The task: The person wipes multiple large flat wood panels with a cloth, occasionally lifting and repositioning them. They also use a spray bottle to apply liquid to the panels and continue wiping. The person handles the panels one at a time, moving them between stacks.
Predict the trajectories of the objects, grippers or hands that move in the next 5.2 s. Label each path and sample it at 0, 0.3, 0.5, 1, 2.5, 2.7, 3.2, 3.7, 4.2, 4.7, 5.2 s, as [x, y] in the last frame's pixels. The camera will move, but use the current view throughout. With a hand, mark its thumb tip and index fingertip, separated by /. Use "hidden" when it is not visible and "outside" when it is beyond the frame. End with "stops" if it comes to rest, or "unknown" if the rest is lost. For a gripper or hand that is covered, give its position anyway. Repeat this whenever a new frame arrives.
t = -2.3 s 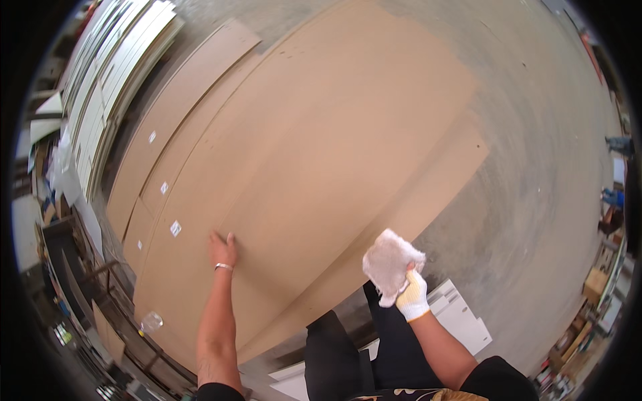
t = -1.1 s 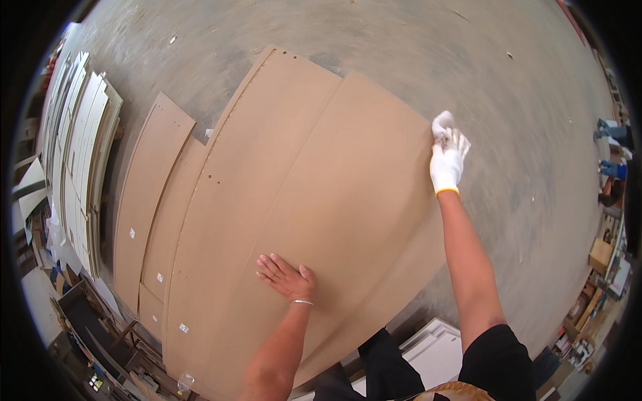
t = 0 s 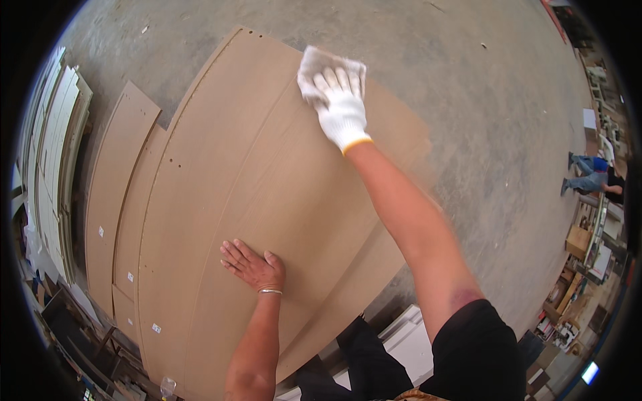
white wiping cloth: [329, 76] [410, 98] [418, 128] [313, 305] [204, 380] [252, 382] [312, 323] [281, 329] [282, 331] [201, 375] [184, 386]
left hand: [264, 253]/[233, 239] [265, 251]/[233, 238] [266, 249]/[235, 236] [269, 248]/[241, 234] [238, 385]/[230, 389] [240, 388]/[231, 393] [238, 385]/[234, 390] [233, 380]/[229, 384] [249, 383]/[237, 385] outside/[235, 400] [236, 396]/[227, 397]
right hand: [326, 102]/[327, 80] [403, 115]/[414, 99] [401, 152]/[414, 133] [323, 311]/[313, 300] [216, 381]/[209, 383] [262, 386]/[254, 384] [311, 328]/[311, 323] [285, 338]/[283, 324] [285, 337]/[283, 329] [211, 378]/[202, 376] [192, 387]/[185, 387]

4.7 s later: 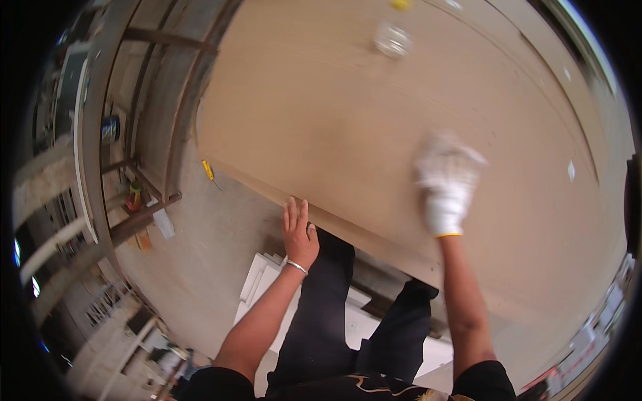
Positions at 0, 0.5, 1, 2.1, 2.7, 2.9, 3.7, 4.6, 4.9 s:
white wiping cloth: [448, 160] [315, 54] [229, 123] [241, 83] [332, 216] [251, 159] [492, 322] [437, 166] [437, 166]
left hand: [312, 226]/[306, 199] [323, 202]/[301, 175] [327, 203]/[311, 175] [317, 201]/[312, 174] [318, 275]/[319, 262] [288, 232]/[287, 224] [386, 308]/[386, 299] outside unknown
right hand: [440, 181]/[440, 158] [293, 76]/[289, 56] [220, 135]/[209, 128] [224, 109]/[208, 102] [329, 223]/[316, 210] [259, 176]/[245, 166] [494, 312]/[497, 309] outside outside

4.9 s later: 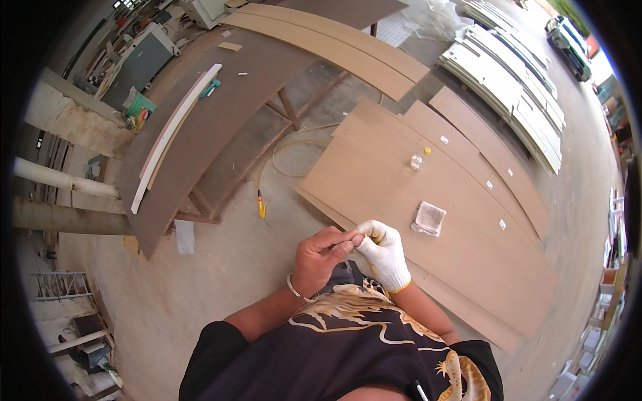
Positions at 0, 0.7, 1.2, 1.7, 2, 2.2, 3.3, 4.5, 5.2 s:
small white stick: [210, 93] [210, 93] [210, 93] [210, 93] [210, 93] [210, 93] [293, 205] hidden hidden
left hand: [353, 244]/[359, 232] [286, 201]/[291, 188] [270, 169]/[277, 158] [235, 120]/[241, 114] [253, 131]/[258, 130] [252, 139]/[255, 139] [301, 206]/[304, 203] [451, 264]/[451, 259] [506, 311]/[505, 307]
right hand: [355, 236]/[354, 237] [296, 191]/[293, 188] [283, 162]/[281, 163] [245, 118]/[244, 115] [283, 164]/[287, 159] [332, 226]/[335, 229] [305, 228]/[312, 222] [383, 361]/[384, 360] [484, 371]/[484, 369]

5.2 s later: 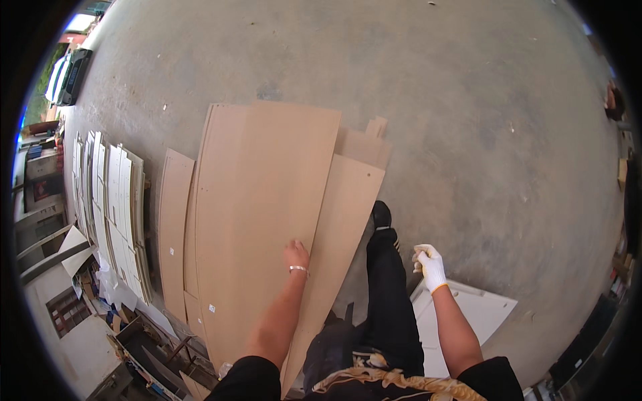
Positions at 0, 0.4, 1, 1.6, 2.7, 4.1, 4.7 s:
small white stick: hidden [357, 127] [343, 113] [351, 117] [360, 135] [341, 110] [343, 111]
left hand: [297, 241]/[293, 242] [269, 176]/[257, 190] [274, 178]/[260, 191] stops
right hand: [418, 252]/[415, 249] [367, 141]/[362, 139] [357, 123]/[350, 120] [365, 127]/[360, 122] [367, 144]/[365, 141] [354, 115]/[357, 115] [354, 115]/[354, 116]

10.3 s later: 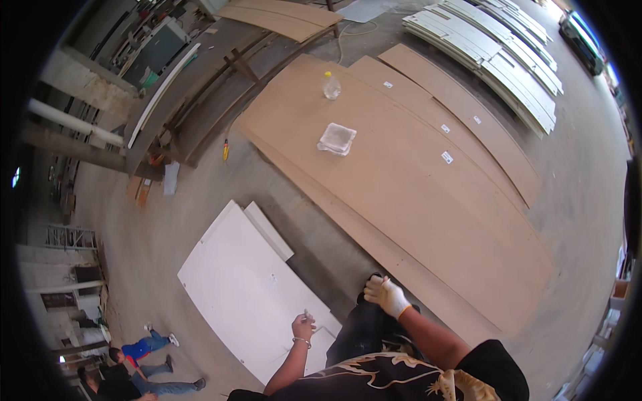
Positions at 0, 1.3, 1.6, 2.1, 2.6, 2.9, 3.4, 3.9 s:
white wiping cloth: [337, 139] [337, 139] [337, 139] [337, 139] [337, 139] [337, 139] [337, 139] [358, 125]
small white stick: [307, 314] [207, 200] [204, 152] [190, 84] [192, 76] stops
left hand: [311, 317]/[311, 318] [231, 206]/[232, 207] [221, 168]/[221, 169] [203, 93]/[202, 98] [201, 85]/[196, 91] [202, 89]/[196, 95] [259, 181]/[260, 179] [267, 207]/[269, 206]
right hand: [386, 277]/[373, 279] [345, 143]/[342, 151] [319, 140]/[311, 147] [326, 211]/[324, 221] [286, 159]/[282, 171] [286, 182]/[282, 190] [305, 172]/[312, 169] [355, 136]/[357, 128]

